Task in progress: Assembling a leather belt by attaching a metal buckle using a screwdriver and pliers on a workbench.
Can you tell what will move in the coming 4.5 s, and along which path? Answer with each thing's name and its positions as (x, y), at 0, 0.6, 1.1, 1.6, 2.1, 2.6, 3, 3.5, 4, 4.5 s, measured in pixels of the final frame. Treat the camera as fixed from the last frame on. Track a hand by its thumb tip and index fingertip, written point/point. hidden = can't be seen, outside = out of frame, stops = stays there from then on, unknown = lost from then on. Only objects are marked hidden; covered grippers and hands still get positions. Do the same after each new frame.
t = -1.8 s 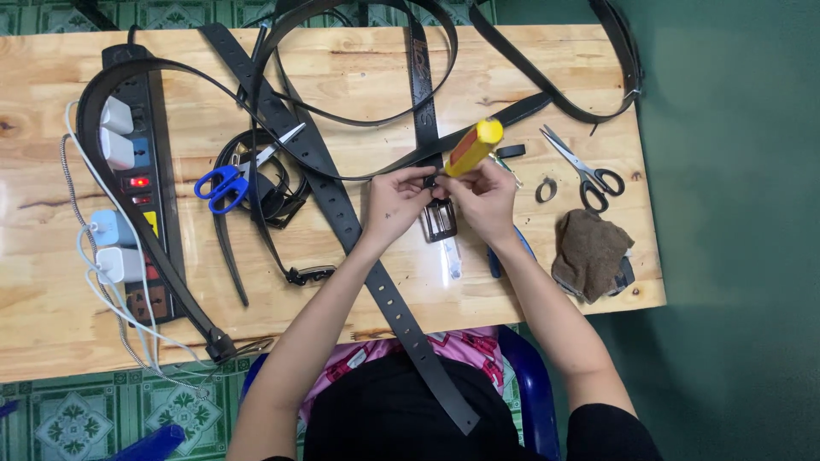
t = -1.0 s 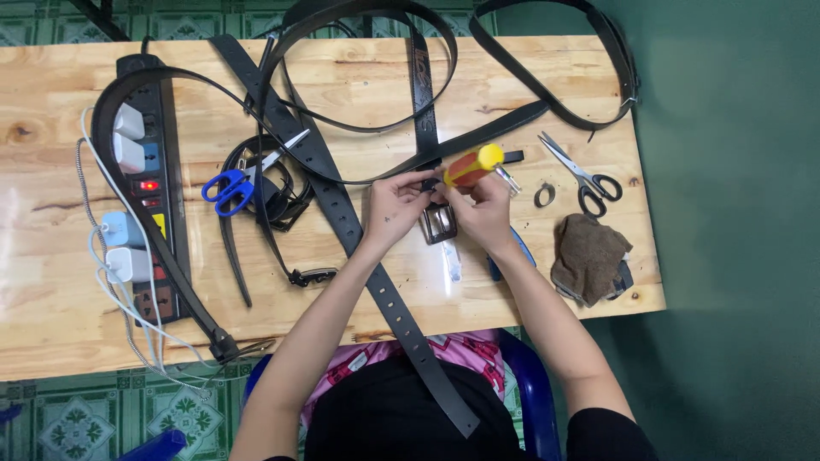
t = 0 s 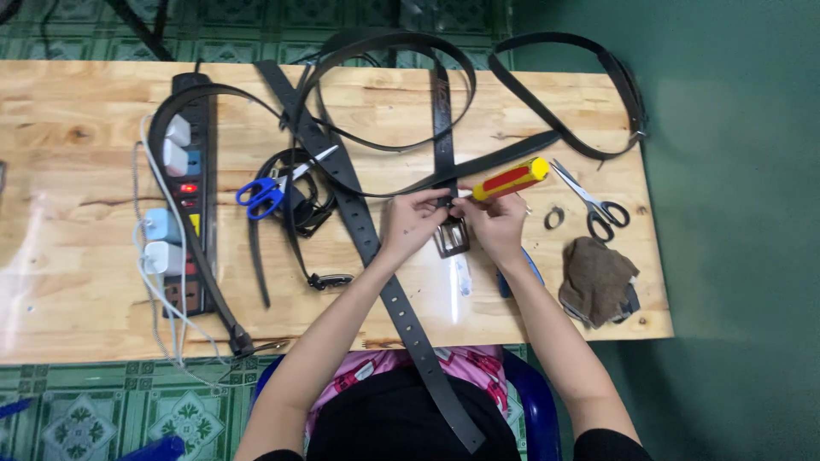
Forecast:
yellow and red screwdriver: (506, 182) (517, 189) (529, 146) (512, 158) (531, 154) (522, 151) (509, 153) (536, 151) (608, 133) (585, 176)
right hand: (457, 198)/(463, 194) (475, 190)/(473, 185) (505, 183)/(515, 160) (485, 193)/(509, 158) (523, 181)/(517, 157) (506, 175)/(520, 154) (491, 175)/(518, 146) (515, 177)/(544, 153) (599, 154)/(615, 137) (594, 192)/(601, 177)

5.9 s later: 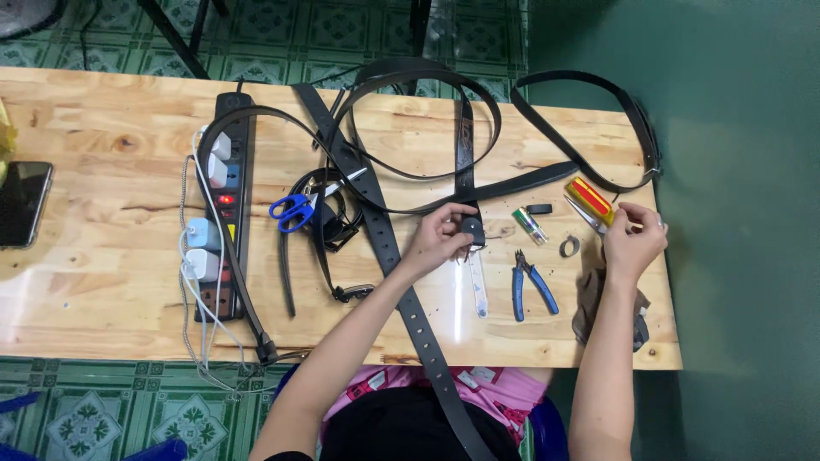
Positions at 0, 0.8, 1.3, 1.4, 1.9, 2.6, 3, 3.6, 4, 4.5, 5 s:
right hand: (617, 213)/(620, 208) (619, 214)/(621, 209) (617, 213)/(618, 207) (616, 213)/(618, 206) (619, 215)/(621, 208) (623, 215)/(619, 210) (620, 214)/(617, 210) (621, 215)/(618, 211) (619, 214)/(616, 210) (619, 214)/(615, 209) (608, 202)/(598, 193)

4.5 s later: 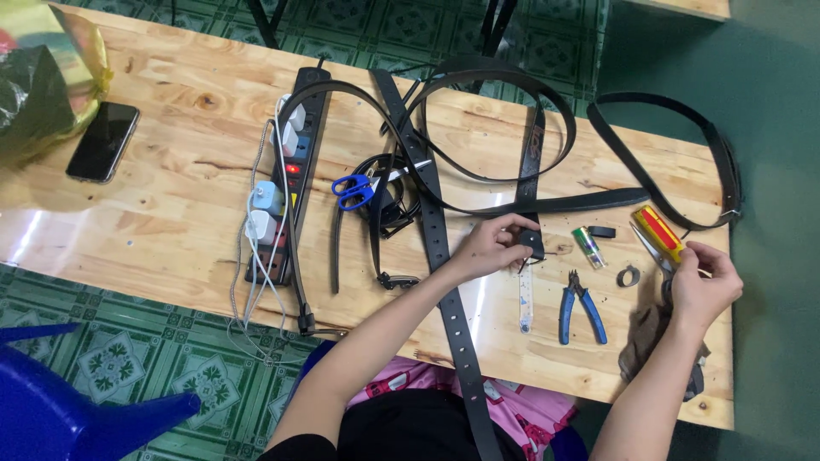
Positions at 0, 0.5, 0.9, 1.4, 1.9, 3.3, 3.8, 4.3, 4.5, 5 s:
black belt with silver buckle: (527, 210) (534, 208) (540, 209) (545, 211) (544, 210) (539, 211) (548, 212) stops
left hand: (531, 252)/(539, 231) (534, 253)/(543, 223) (538, 252)/(546, 216) (537, 239)/(545, 219) (530, 234)/(538, 216) (531, 230)/(537, 216) (531, 235)/(539, 224) (530, 236)/(541, 228) (527, 230)/(538, 226) (534, 236)/(537, 226)
right hand: (692, 251)/(689, 245) (692, 235)/(683, 224) (563, 228)/(556, 226) (568, 233)/(555, 232) (569, 238)/(555, 231) (530, 244)/(552, 221) (549, 245)/(574, 210) (551, 246)/(587, 208) (543, 244)/(585, 210) (567, 252)/(571, 230)

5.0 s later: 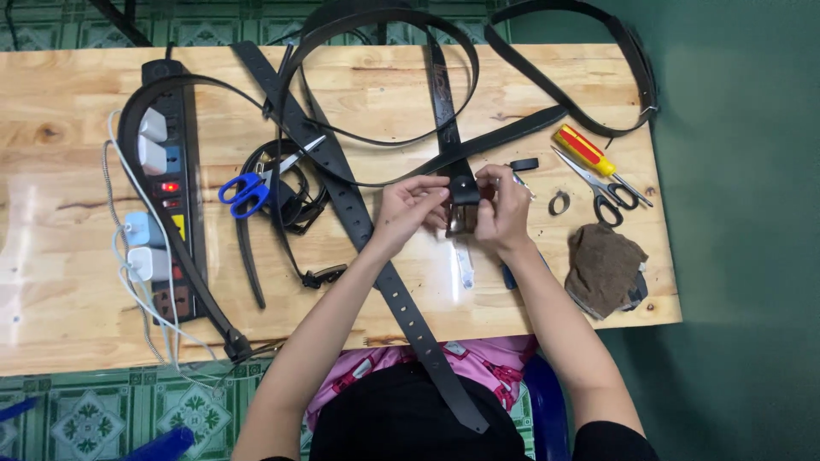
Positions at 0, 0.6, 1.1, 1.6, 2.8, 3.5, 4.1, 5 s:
left hand: (445, 194)/(448, 181) (434, 198)/(439, 169) (457, 208)/(451, 176) (460, 207)/(457, 190) (464, 211)/(456, 194) (450, 197)/(449, 190) (455, 201)/(451, 199) (448, 202)/(453, 197)
right hand: (481, 202)/(479, 178) (472, 191)/(459, 174) (472, 185)/(477, 198) (479, 177)/(473, 187) (470, 182)/(463, 187) (462, 198)/(459, 187) (458, 195)/(459, 195) (462, 189)/(459, 191)

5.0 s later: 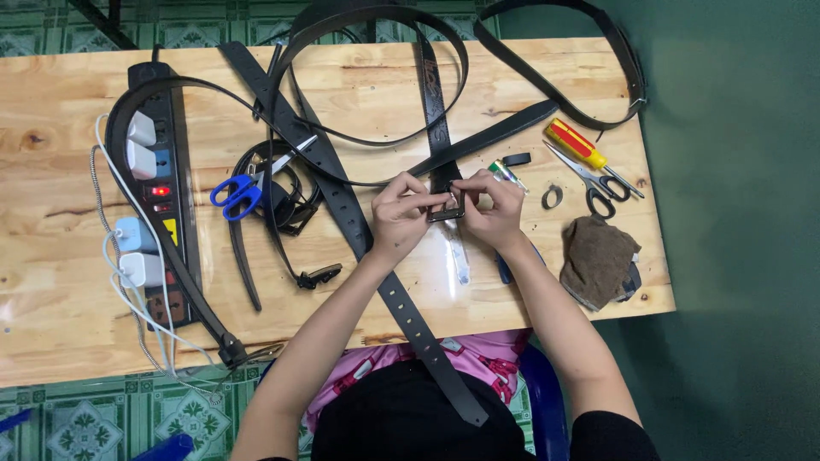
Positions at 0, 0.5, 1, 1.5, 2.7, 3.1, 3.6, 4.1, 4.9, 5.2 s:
black belt with silver buckle: (443, 164) (435, 165) (437, 169) (442, 197) (441, 186) stops
wide black perforated strap: (357, 234) (357, 234) (357, 234) (375, 259) (353, 240) (357, 244) (340, 209) (342, 258) (348, 241) (352, 242)
left hand: (442, 198)/(446, 194) (442, 210)/(439, 202) (406, 341)/(409, 324) (400, 374)/(412, 349) (404, 310)/(412, 298) (406, 311)/(406, 260) (374, 270)/(360, 234) (185, 424)/(119, 460) (392, 250)/(406, 233) (404, 258)/(411, 231)
right hand: (456, 185)/(452, 187) (442, 200)/(436, 191) (447, 202)/(445, 201) (463, 251)/(465, 255) (510, 314)/(512, 302) (448, 246)/(455, 222) (444, 253)/(456, 222) (441, 287)/(434, 279) (537, 236)/(531, 233) (509, 240)/(510, 238)

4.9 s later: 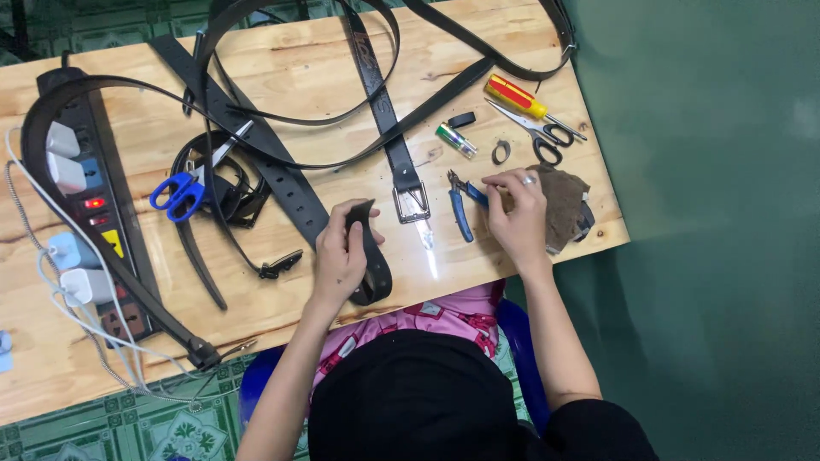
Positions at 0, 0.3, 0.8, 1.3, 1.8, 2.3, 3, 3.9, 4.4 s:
wide black perforated strap: (314, 228) (320, 225) (324, 233) (316, 236) (303, 245) (298, 245) (288, 245) (289, 235) (296, 233)
dark buckle with black leather tab: (240, 202) (240, 202) (240, 202) (240, 202) (240, 202) (240, 202) (240, 202) (241, 201) (342, 172)
left hand: (352, 222)/(363, 203) (366, 229)/(368, 200) (373, 237)/(376, 202) (378, 245)/(371, 211) (362, 248)/(360, 208) (345, 246)/(363, 228) (357, 244)/(355, 240) (365, 245)/(360, 239) (371, 241)/(367, 232)
right hand: (490, 185)/(483, 182) (464, 194)/(465, 191) (455, 202)/(459, 197) (458, 204)/(456, 200) (456, 207)/(453, 207) (461, 207)/(457, 193) (429, 202)/(424, 191) (230, 207)/(213, 187) (339, 175)/(335, 152)

